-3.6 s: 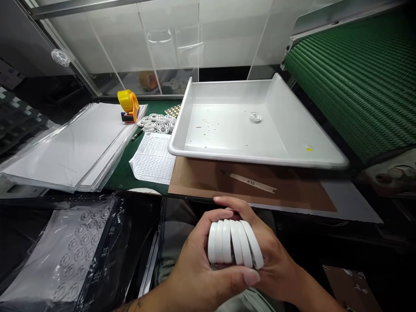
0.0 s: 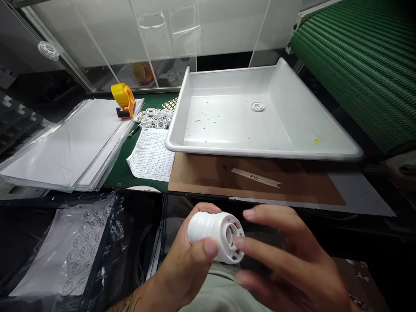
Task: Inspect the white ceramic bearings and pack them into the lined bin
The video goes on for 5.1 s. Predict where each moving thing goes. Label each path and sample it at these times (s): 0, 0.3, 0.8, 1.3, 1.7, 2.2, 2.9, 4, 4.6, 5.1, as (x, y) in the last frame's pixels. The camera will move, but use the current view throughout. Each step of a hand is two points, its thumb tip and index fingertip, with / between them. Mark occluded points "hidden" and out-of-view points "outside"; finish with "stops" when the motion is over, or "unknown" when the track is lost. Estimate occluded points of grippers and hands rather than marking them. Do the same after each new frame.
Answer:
stack of white ceramic bearings: (215, 236) (211, 234) (214, 239) (212, 236) (207, 236) (211, 241) (216, 252) (218, 247) (214, 245) (213, 248)
white ceramic bearing: hidden (269, 211) (261, 219) (229, 184) (222, 185) stops
white ceramic bearing: hidden hidden hidden hidden hidden hidden hidden hidden (263, 248) (237, 250)
slim metal utility knife: (255, 177) (255, 177) (255, 177) (255, 177) (244, 170) (258, 213) hidden hidden hidden (265, 291)
left hand: (219, 241)/(221, 216) (205, 221)/(222, 217) (204, 226)/(227, 225) (225, 241)/(223, 222) (209, 228)/(218, 218) (216, 234)/(223, 222) (218, 244)/(229, 229) (218, 249)/(229, 229) (209, 242)/(231, 226) (210, 262)/(228, 225)
right hand: (238, 260)/(228, 242) (275, 232)/(253, 227) (273, 238)/(252, 232) (227, 191)/(226, 190) (249, 176)/(234, 166) (278, 226)/(244, 202) (259, 257)/(227, 224) (244, 283)/(229, 258) (262, 279)/(243, 263) (234, 271)/(234, 280)

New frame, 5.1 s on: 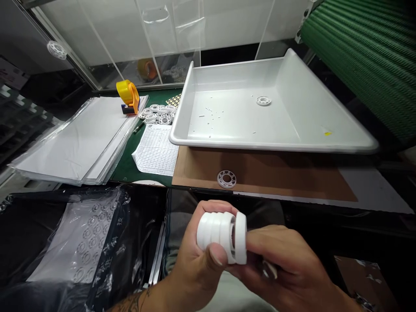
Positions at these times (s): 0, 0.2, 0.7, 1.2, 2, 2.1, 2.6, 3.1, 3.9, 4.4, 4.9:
stack of white ceramic bearings: (216, 236) (216, 233) (212, 231) (208, 219) (208, 230) (209, 230) (210, 230) (215, 226) (208, 232) stops
white ceramic bearing: (240, 237) (244, 239) (259, 172) (230, 169) stops
slim metal utility knife: (268, 269) (265, 267) (258, 191) (237, 190) (216, 231) hidden (218, 227) (233, 247) (261, 238) (258, 249) (273, 250)
left hand: (213, 247)/(232, 216) (227, 235)/(232, 218) (216, 221)/(226, 214) (204, 202)/(221, 208) (208, 215)/(222, 211) (209, 217)/(221, 212) (209, 215)/(220, 212) (205, 210)/(224, 209) (200, 210)/(222, 212) (204, 214)/(223, 206) (197, 221)/(222, 204)
right hand: (237, 258)/(237, 268) (230, 256)/(237, 275) (249, 182)/(263, 193) (236, 183)/(225, 170) (233, 230)/(207, 203) (232, 231)/(205, 204) (233, 230)/(209, 201) (230, 240)/(227, 238) (252, 246)/(238, 234) (235, 251)/(230, 244) (243, 254)/(240, 249)

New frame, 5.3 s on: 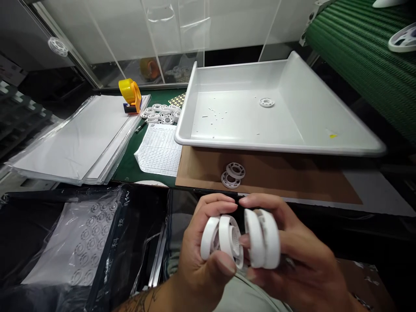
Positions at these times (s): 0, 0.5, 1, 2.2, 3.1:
stack of white ceramic bearings: (222, 241) (263, 236) (258, 238) (254, 244) (255, 226)
slim metal utility knife: (297, 257) (294, 261) (288, 264) (275, 245) (294, 226)
left hand: (225, 259)/(238, 211) (175, 219)/(229, 206) (174, 225)/(227, 211) (253, 224)/(257, 226) (250, 199)/(270, 223)
right hand: (249, 265)/(242, 254) (250, 256)/(247, 254) (244, 264)/(239, 256) (244, 271)/(256, 266) (260, 223)/(252, 213)

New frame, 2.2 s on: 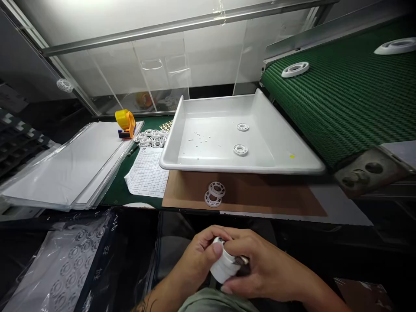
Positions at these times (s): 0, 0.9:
stack of white ceramic bearings: (226, 262) (230, 244)
slim metal utility knife: (242, 261) (261, 242)
left hand: (222, 242)/(231, 244) (224, 217)/(243, 241)
right hand: (214, 289)/(227, 284) (233, 240)/(227, 231)

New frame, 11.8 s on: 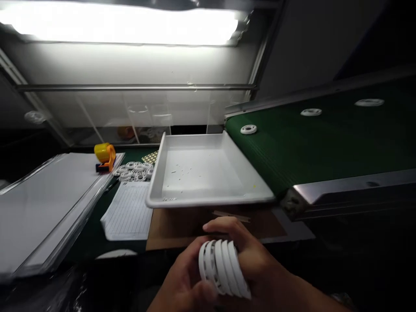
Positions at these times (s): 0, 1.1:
stack of white ceramic bearings: (223, 269) (236, 280)
right hand: outside/(204, 283) (224, 300)/(217, 239)

